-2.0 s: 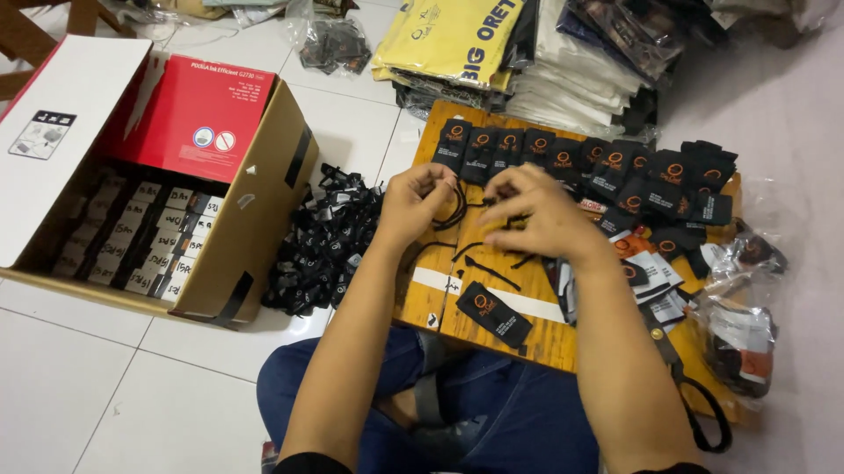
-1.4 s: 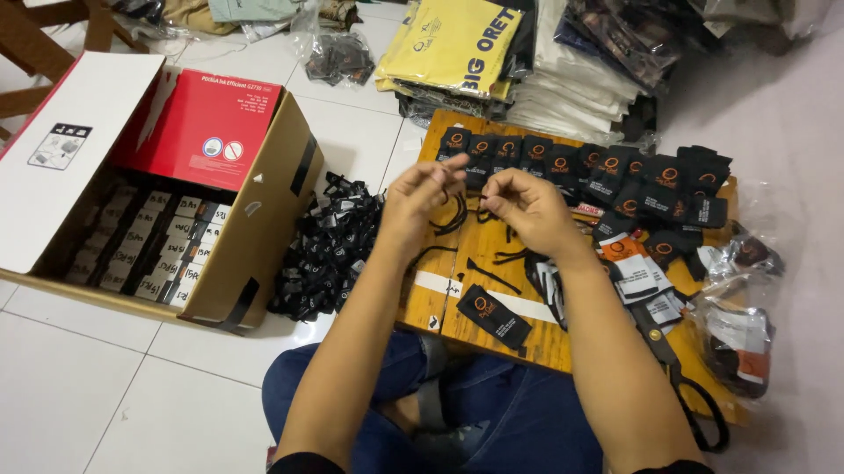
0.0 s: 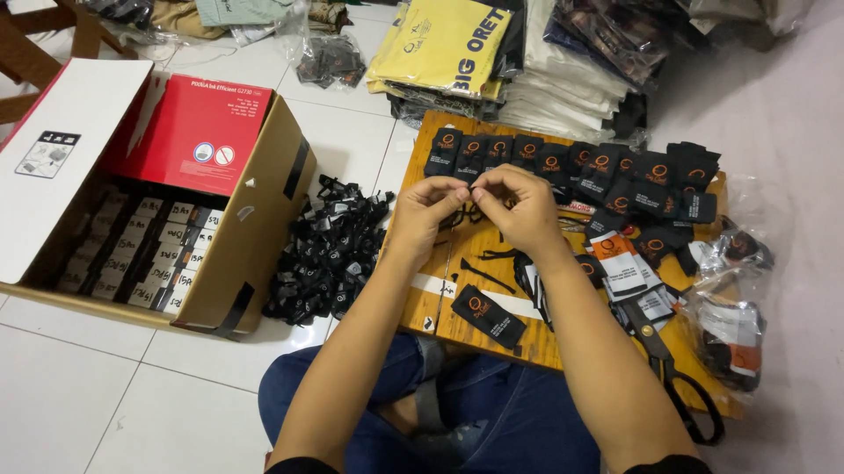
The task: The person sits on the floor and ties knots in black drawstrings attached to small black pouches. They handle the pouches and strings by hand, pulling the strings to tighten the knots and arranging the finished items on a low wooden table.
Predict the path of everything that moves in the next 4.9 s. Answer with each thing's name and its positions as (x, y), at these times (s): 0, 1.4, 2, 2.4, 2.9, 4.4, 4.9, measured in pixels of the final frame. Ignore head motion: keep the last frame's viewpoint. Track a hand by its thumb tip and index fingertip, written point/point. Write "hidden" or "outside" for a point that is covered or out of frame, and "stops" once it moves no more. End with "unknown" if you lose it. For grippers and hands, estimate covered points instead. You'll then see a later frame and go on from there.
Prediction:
black drawstring cord: (467, 208) (487, 206) (474, 205) (483, 204) (483, 203) (484, 199) (489, 207)
left hand: (471, 187)/(465, 177) (475, 196)/(477, 196) (468, 188)/(468, 175) (455, 184)/(470, 159) (471, 190)/(476, 195) (488, 211)/(482, 176) (483, 198)/(487, 196)
right hand: (472, 190)/(472, 189) (496, 169)/(496, 176) (475, 185)/(477, 193) (494, 168)/(492, 182) (499, 167)/(501, 187) (492, 174)/(501, 197) (503, 167)/(509, 192)

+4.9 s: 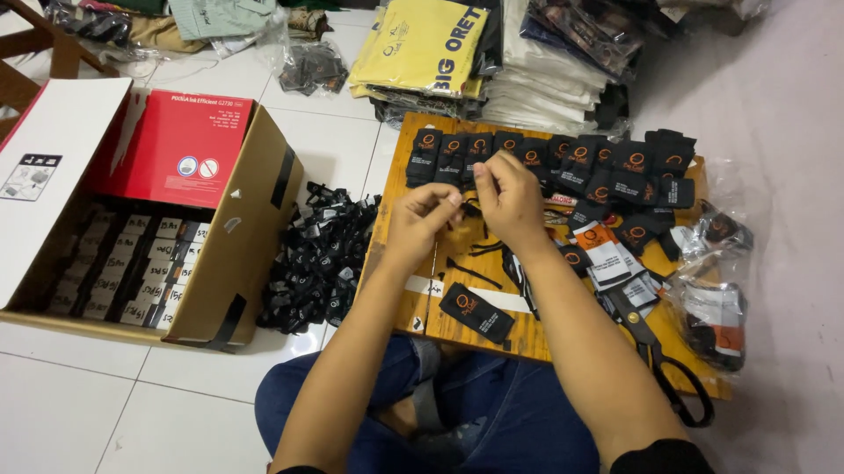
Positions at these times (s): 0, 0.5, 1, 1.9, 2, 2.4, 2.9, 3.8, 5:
black drawstring cord: (468, 204) (455, 197) (451, 194) (451, 202) stops
left hand: (462, 195)/(466, 193) (459, 198)/(463, 185) (435, 183)/(445, 178) (453, 190)/(449, 186) (452, 190)/(450, 186) (443, 189)/(448, 189) (439, 187)/(441, 188) (441, 184)/(445, 184) (443, 189)/(451, 188)
right hand: (479, 164)/(487, 188) (460, 179)/(471, 202) (455, 181)/(456, 163) (453, 190)/(458, 180) (452, 190)/(458, 181) (451, 186)/(447, 182) (454, 186)/(452, 186) (454, 184)/(455, 173) (454, 188)/(451, 184)

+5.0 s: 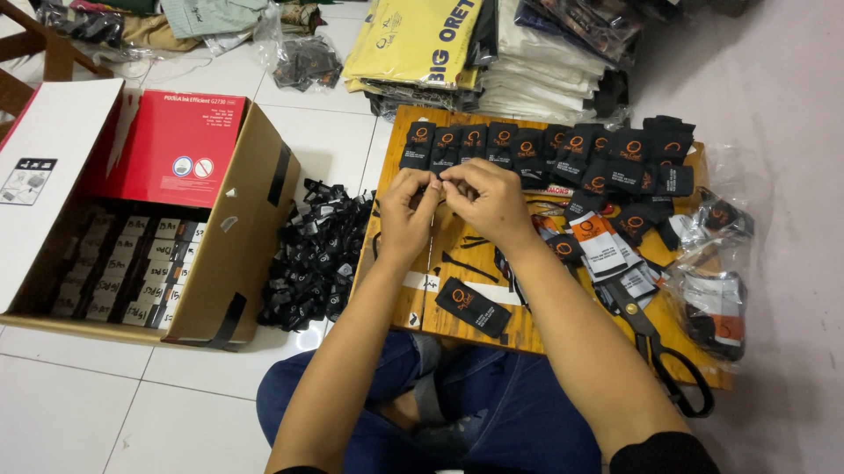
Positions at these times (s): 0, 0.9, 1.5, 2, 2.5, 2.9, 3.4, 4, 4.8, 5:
left hand: (435, 182)/(442, 181) (437, 184)/(440, 184) (430, 181)/(443, 179) (443, 183)/(451, 182) (442, 191)/(444, 187) (443, 189)/(445, 186) (432, 182)/(442, 192) (436, 187)/(443, 188) (439, 184)/(449, 195) (427, 178)/(432, 198)

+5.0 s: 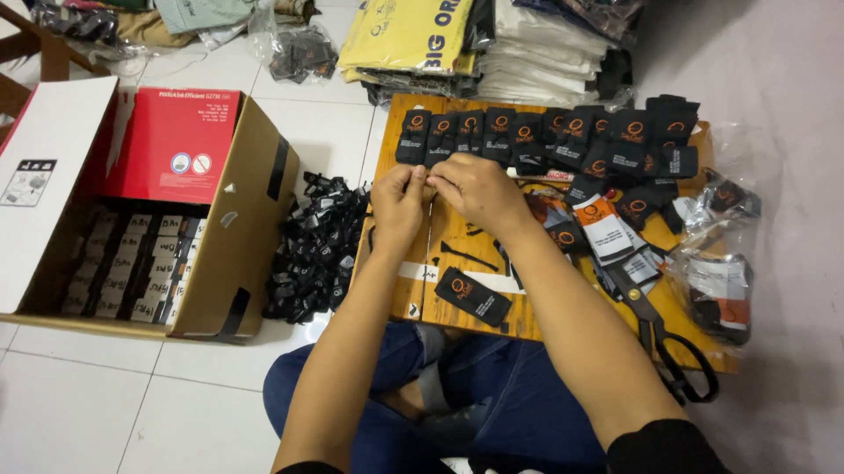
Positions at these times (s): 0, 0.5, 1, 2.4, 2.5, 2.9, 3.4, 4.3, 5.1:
black drawstring cord: (431, 187) (425, 184) (429, 183) (439, 190) (448, 189) (444, 186) (448, 188) (447, 184) (449, 192)
left hand: (420, 166)/(427, 186) (412, 164)/(419, 187) (417, 163)/(425, 182) (424, 163)/(434, 178) (434, 168)/(442, 177) (439, 170)/(447, 164) (444, 179)/(453, 177) (408, 163)/(414, 176) (424, 182)/(412, 189)
right hand: (433, 179)/(431, 178) (432, 186)/(448, 197) (434, 190)/(458, 195) (454, 180)/(459, 187) (468, 152)/(463, 163) (441, 171)/(439, 158) (442, 166)/(440, 159) (473, 145)/(464, 145) (467, 165)/(487, 185)

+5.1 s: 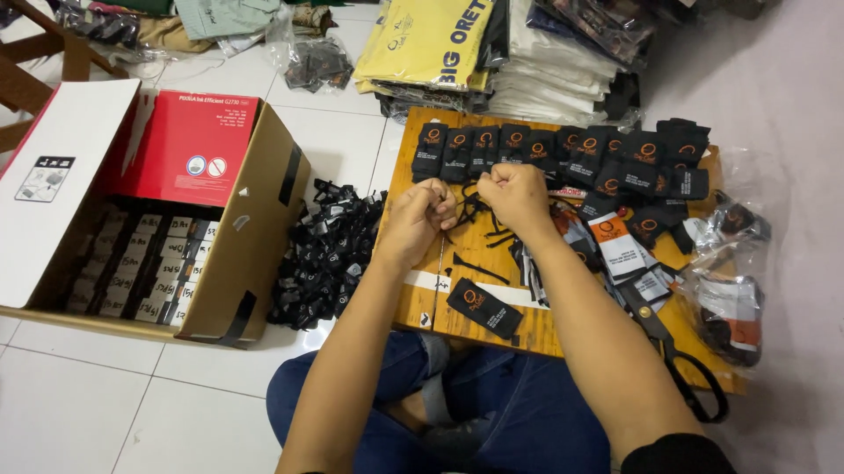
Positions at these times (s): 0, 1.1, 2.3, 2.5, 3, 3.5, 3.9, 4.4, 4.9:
left hand: (444, 194)/(432, 201) (465, 190)/(466, 186) (464, 191)/(468, 188) (467, 203)/(472, 205) (464, 200)/(469, 206) (471, 211)/(472, 218) (465, 188)/(462, 180) (463, 193)/(460, 187) (460, 190)/(452, 180)
right hand: (483, 179)/(503, 199) (469, 196)/(462, 192) (484, 166)/(478, 169) (469, 180)/(467, 181) (478, 169)/(478, 166) (462, 189)/(465, 181) (460, 184)/(464, 176) (460, 192)/(466, 171) (466, 181)/(469, 156)

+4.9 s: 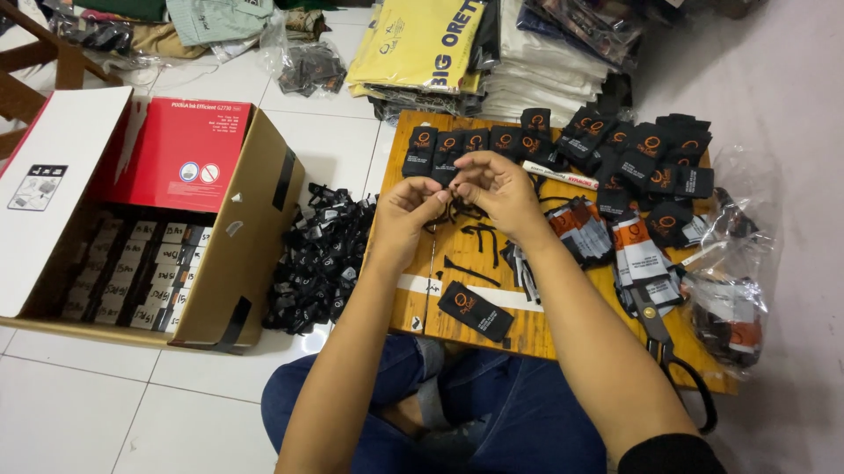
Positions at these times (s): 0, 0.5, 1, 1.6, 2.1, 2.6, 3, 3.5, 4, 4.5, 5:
left hand: (448, 195)/(440, 185) (452, 197)/(446, 187) (455, 195)/(456, 189) (458, 199)/(459, 194) (434, 186)/(441, 185) (454, 194)/(454, 182) (451, 200)/(455, 192) (454, 204)/(455, 197) (432, 184)/(440, 174) (468, 205)/(465, 196) (449, 194)/(449, 186)
right hand: (454, 186)/(456, 161) (444, 196)/(451, 169) (443, 200)/(446, 188) (456, 180)/(462, 178) (452, 177)/(453, 181) (455, 183)/(453, 202) (458, 187)/(457, 204) (476, 165)/(473, 185) (457, 178)/(460, 195) (459, 179)/(463, 197) (450, 190)/(449, 162)

